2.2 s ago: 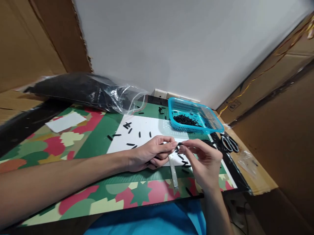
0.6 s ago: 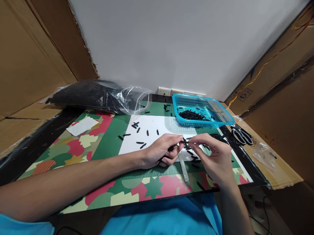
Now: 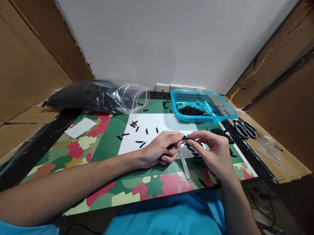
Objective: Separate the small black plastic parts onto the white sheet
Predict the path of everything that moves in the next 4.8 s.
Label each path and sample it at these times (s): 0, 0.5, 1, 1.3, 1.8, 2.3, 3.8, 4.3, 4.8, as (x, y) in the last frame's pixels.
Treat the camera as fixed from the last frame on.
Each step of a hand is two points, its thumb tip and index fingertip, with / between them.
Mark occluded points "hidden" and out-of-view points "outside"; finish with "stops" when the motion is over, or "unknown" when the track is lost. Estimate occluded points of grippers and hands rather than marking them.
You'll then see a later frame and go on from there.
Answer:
left hand: (185, 134)/(176, 146) (184, 134)/(178, 146) (184, 136)/(178, 147) (183, 135)/(178, 148) (182, 137)/(177, 148) stops

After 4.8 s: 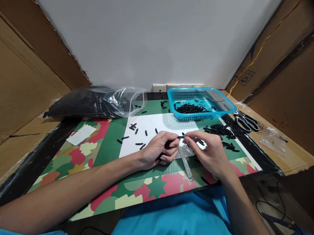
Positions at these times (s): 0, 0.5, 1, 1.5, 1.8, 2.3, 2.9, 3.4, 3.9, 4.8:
left hand: (180, 137)/(170, 146) (180, 136)/(172, 147) (173, 145)/(174, 147) (175, 148)/(183, 135) (178, 147)/(184, 137) (181, 131)/(180, 142) (184, 135)/(177, 145) (183, 134)/(175, 144) (183, 133)/(175, 145) (183, 134)/(177, 146)
right hand: (187, 138)/(183, 142) (189, 139)/(186, 147) (197, 115)/(196, 111) (176, 145)/(171, 146) (174, 147)/(174, 149) (183, 140)/(185, 144) (186, 138)/(189, 142) (207, 123)/(204, 126) (191, 139)/(186, 137) (189, 140)/(188, 144)

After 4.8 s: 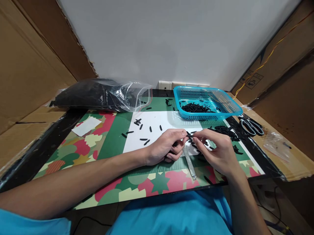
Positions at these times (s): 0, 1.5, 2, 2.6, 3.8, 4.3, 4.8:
left hand: (189, 132)/(182, 144) (188, 136)/(181, 143) (197, 153)/(185, 156) (187, 129)/(185, 143) (189, 133)/(179, 144) stops
right hand: (195, 139)/(193, 142) (195, 139)/(194, 144) (186, 127)/(192, 139) (190, 137)/(189, 142) (195, 137)/(194, 139) stops

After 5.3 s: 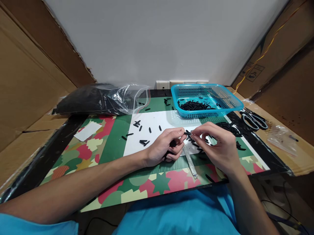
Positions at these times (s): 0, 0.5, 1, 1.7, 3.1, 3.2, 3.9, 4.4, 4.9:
left hand: (186, 131)/(179, 142) (186, 132)/(179, 141) (187, 134)/(180, 140) (184, 128)/(183, 139) (189, 133)/(183, 144) (190, 134)/(183, 144) (190, 135)/(183, 143) (189, 133)/(183, 142) (183, 126)/(185, 139)
right hand: (194, 135)/(192, 137) (194, 136)/(192, 138) (193, 136)/(192, 138) (194, 129)/(193, 132) (195, 140)/(192, 140) (195, 140)/(193, 140) (196, 140)/(194, 140) (194, 139)/(193, 138) (210, 105)/(208, 104)

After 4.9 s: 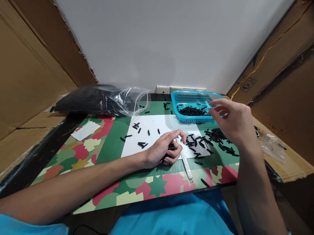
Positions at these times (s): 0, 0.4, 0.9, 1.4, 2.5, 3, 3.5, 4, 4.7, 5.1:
small black plastic part: hidden hidden (181, 146) (188, 141) (187, 140) (187, 140) (188, 139) (187, 141) (188, 146) (188, 146)
left hand: (182, 131)/(183, 143) (182, 128)/(183, 138) (184, 130)/(185, 142) (186, 135)/(181, 148) (187, 136)/(179, 149) (188, 136)/(182, 147) (187, 136)/(184, 147) (189, 136)/(183, 148) (191, 144)/(182, 156) (192, 144)/(182, 155)
right hand: (207, 112)/(206, 110) (181, 144)/(180, 149) (186, 146)/(184, 149) (190, 139)/(191, 146) (190, 140)/(190, 144) (191, 140)/(190, 145) (192, 141)/(190, 144) (191, 143)/(189, 150) (189, 148)/(190, 162) (190, 148)/(189, 158)

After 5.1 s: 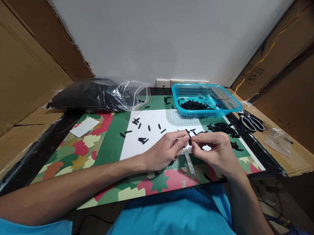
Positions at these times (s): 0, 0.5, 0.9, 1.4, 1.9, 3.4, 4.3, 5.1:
left hand: (193, 139)/(184, 151) (192, 138)/(183, 149) (193, 138)/(182, 149) (190, 134)/(183, 145) (189, 132)/(181, 143) (189, 133)/(182, 142) (187, 131)/(182, 145) (185, 125)/(187, 138)
right hand: (192, 143)/(191, 153) (195, 140)/(195, 147) (198, 139)/(197, 143) (194, 139)/(193, 140) (194, 139)/(194, 140) (196, 137)/(194, 140) (210, 107)/(211, 105) (179, 147)/(175, 149)

